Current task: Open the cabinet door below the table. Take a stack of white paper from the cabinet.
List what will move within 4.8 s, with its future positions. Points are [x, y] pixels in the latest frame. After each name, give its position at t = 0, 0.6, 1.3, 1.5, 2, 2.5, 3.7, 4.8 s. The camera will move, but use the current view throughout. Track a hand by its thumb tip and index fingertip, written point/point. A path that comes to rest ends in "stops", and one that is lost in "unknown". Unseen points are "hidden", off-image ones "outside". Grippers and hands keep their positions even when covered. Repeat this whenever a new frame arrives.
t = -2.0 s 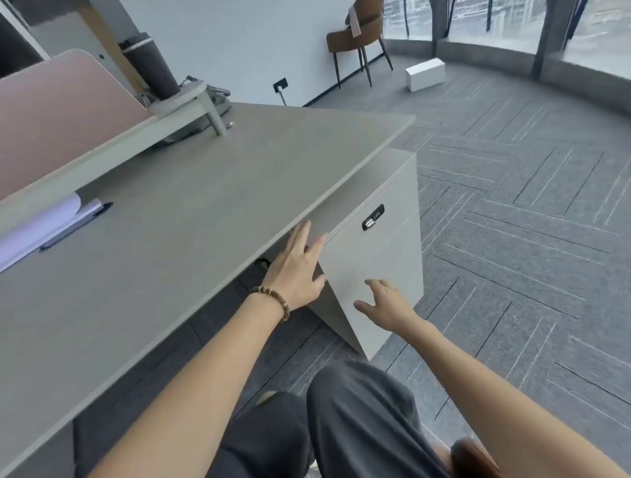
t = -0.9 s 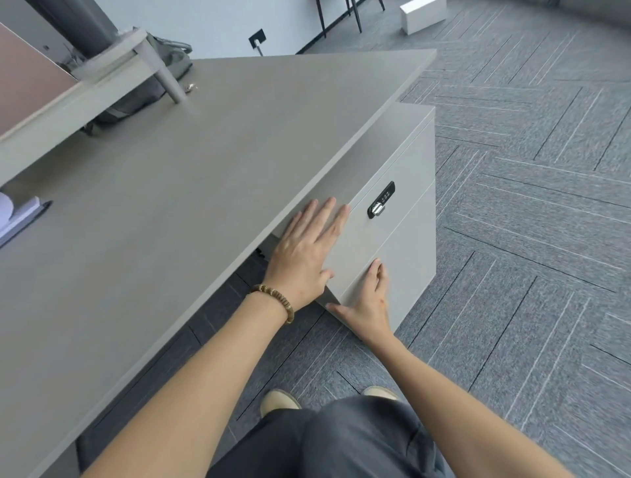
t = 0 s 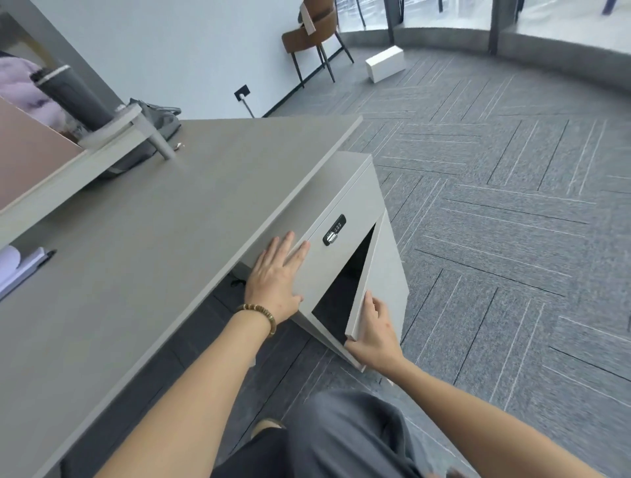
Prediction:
grey cabinet door: [385, 283] [417, 298] [443, 276] [443, 273] [442, 265] [460, 258] stops
stack of white paper: hidden [360, 305] [360, 305] [360, 305] [360, 305] [360, 305] [344, 298] [375, 329]
left hand: [301, 291]/[304, 236] [315, 301]/[310, 235] [339, 304]/[318, 232] [343, 301]/[318, 233] [351, 281]/[340, 239] [376, 295]/[354, 277] [365, 323]/[338, 326] [387, 356]/[364, 358]
right hand: [345, 340]/[368, 290] [450, 339]/[438, 298] [479, 273]/[500, 257] [477, 263]/[508, 244] [462, 260]/[487, 224] [410, 282]/[424, 273] [375, 299]/[382, 290] [412, 328]/[413, 317]

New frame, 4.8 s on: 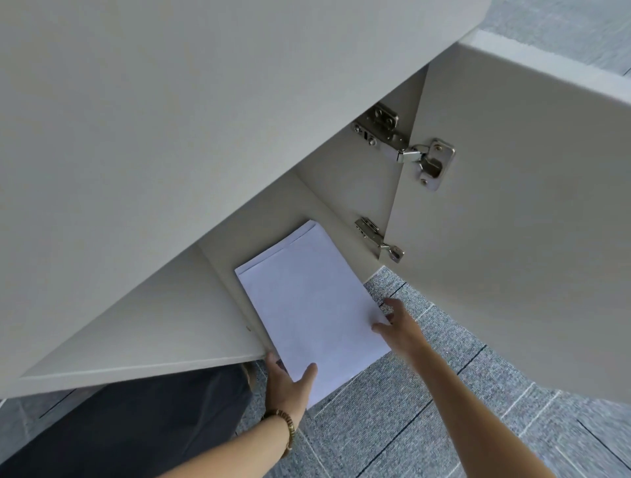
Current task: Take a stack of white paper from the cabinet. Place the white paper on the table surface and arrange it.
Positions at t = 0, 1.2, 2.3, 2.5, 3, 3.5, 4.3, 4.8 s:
stack of white paper: [313, 310] [338, 373] hidden hidden hidden hidden hidden hidden
left hand: [315, 366]/[278, 352] [314, 417]/[292, 384] unknown
right hand: [373, 326]/[382, 303] [400, 386]/[434, 369] unknown

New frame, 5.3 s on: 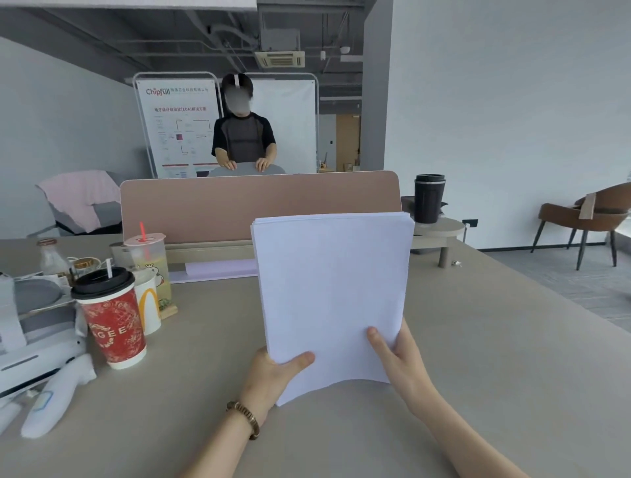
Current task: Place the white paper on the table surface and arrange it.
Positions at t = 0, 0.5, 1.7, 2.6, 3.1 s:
stack of white paper: [331, 301] [335, 300] [518, 319] [511, 308] [511, 308]
left hand: [314, 355]/[310, 341] [318, 349]/[312, 335] [514, 331]/[486, 322] [507, 314]/[471, 309] [495, 312]/[457, 305]
right hand: [371, 327]/[374, 305] [368, 335]/[375, 317] [545, 328]/[548, 317] [546, 310]/[554, 312] [546, 309]/[561, 305]

